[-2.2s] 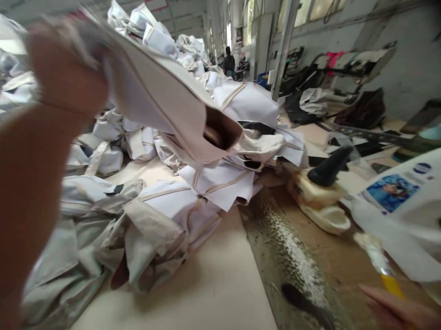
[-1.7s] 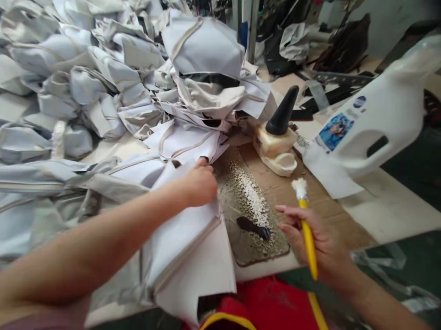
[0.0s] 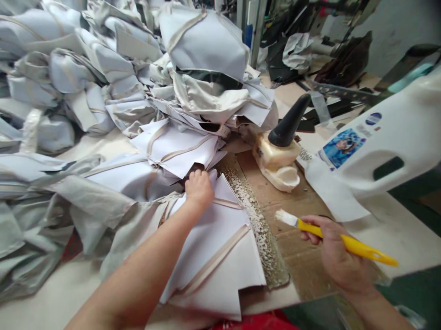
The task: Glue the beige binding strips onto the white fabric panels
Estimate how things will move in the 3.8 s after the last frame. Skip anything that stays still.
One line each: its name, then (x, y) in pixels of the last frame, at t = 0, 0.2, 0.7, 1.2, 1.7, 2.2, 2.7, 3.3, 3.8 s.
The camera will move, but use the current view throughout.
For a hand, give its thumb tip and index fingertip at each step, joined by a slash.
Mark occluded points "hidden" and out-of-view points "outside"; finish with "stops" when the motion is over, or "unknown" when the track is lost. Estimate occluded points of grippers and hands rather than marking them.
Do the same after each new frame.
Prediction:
yellow-handled glue brush: (338, 238) (301, 210) (250, 177) (244, 172) (241, 170) (247, 181) (256, 199) (283, 240) (271, 240)
left hand: (210, 183)/(207, 176) (222, 194)/(223, 188) (234, 204)/(234, 196) (234, 206)/(232, 198) (234, 205)/(233, 197) (235, 205)/(231, 200) (235, 205)/(232, 199) (237, 216)/(236, 210) (239, 252)/(244, 242)
right hand: (321, 222)/(303, 220) (280, 200)/(275, 201) (241, 172)/(242, 178) (236, 174)/(239, 182) (233, 171)/(237, 178) (240, 184)/(242, 193) (247, 196)/(251, 204) (262, 231)/(267, 246) (256, 231)/(262, 245)

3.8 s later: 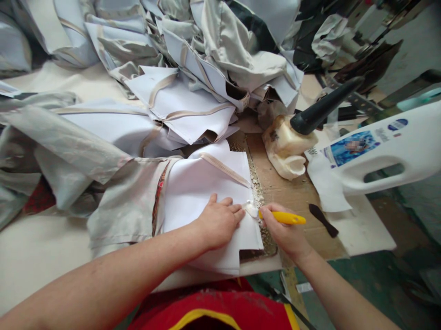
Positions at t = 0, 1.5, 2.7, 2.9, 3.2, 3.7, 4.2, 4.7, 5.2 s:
yellow-handled glue brush: (277, 216) (327, 276) (364, 244) (326, 200) (269, 156) (271, 159) (281, 182) (279, 185) (295, 208)
white fabric bag panel with grey lining: (187, 206) (188, 204) (211, 221) (205, 219) (206, 215) (204, 217) stops
left hand: (240, 224)/(245, 216) (229, 261)/(237, 238) (237, 170)/(238, 159) (247, 198)/(247, 179) (244, 198)/(243, 179) stops
right hand: (264, 207)/(266, 221) (295, 254)/(293, 264) (347, 229)/(331, 225) (309, 192)/(300, 193) (259, 151)/(255, 157) (261, 156)/(258, 165) (268, 179)/(269, 191) (268, 182)/(266, 192) (276, 201)/(276, 214)

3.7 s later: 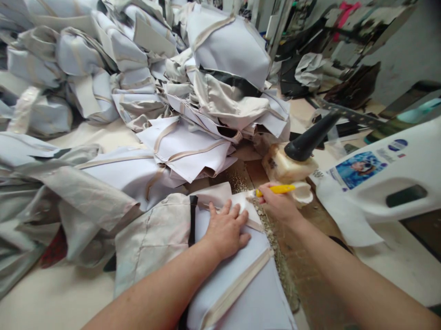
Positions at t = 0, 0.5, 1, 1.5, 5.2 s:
yellow-handled glue brush: (273, 191) (287, 219) (286, 222) (308, 251) hidden
right hand: (262, 189)/(262, 197) (272, 215)/(276, 229) (273, 218)/(274, 229) (285, 242)/(289, 258) unknown

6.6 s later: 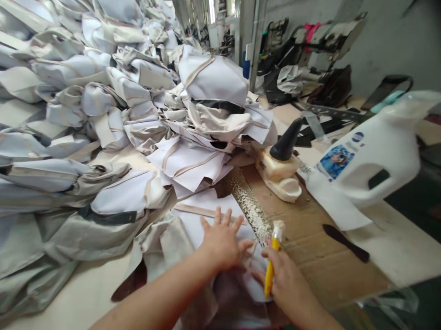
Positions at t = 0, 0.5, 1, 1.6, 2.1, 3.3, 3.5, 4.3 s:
yellow-handled glue brush: (272, 259) (308, 181) (327, 183) (325, 192) (324, 202) (249, 183) (251, 188) (263, 209)
white fabric bag panel with grey lining: (200, 247) (199, 252) (200, 252) (203, 256) (200, 255) (211, 268) (211, 264) (210, 258)
left hand: (244, 239)/(238, 218) (250, 245)/(246, 227) (248, 245)/(246, 228) (195, 209)/(186, 197) (184, 201)/(187, 197) (234, 225)/(231, 216) stops
right hand: (260, 265)/(263, 252) (298, 179)/(299, 186) (311, 183)/(309, 188) (311, 190)/(309, 190) (308, 203)/(307, 201) (241, 181)/(242, 188) unknown

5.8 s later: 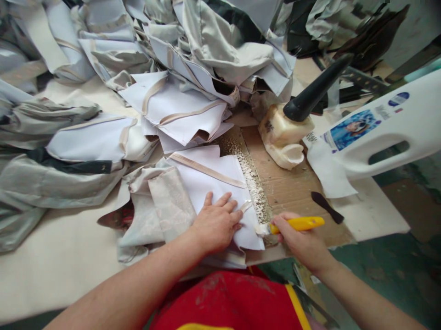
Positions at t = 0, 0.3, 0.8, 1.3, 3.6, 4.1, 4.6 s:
yellow-handled glue brush: (292, 225) (292, 238) (303, 262) (331, 271) (257, 144) (261, 155) (265, 169)
left hand: (241, 225)/(243, 216) (242, 226)/(244, 215) (243, 226)/(245, 215) (238, 249)/(244, 227) (235, 180)/(236, 174) stops
right hand: (274, 216)/(274, 229) (272, 225)/(274, 242) (286, 248)/(284, 263) (302, 254)/(296, 264) (249, 138)/(245, 148) unknown

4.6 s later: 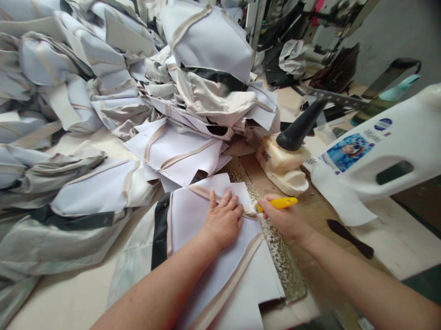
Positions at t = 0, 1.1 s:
yellow-handled glue brush: (274, 205) (288, 219)
right hand: (263, 203)/(266, 215) (271, 217)/(277, 232)

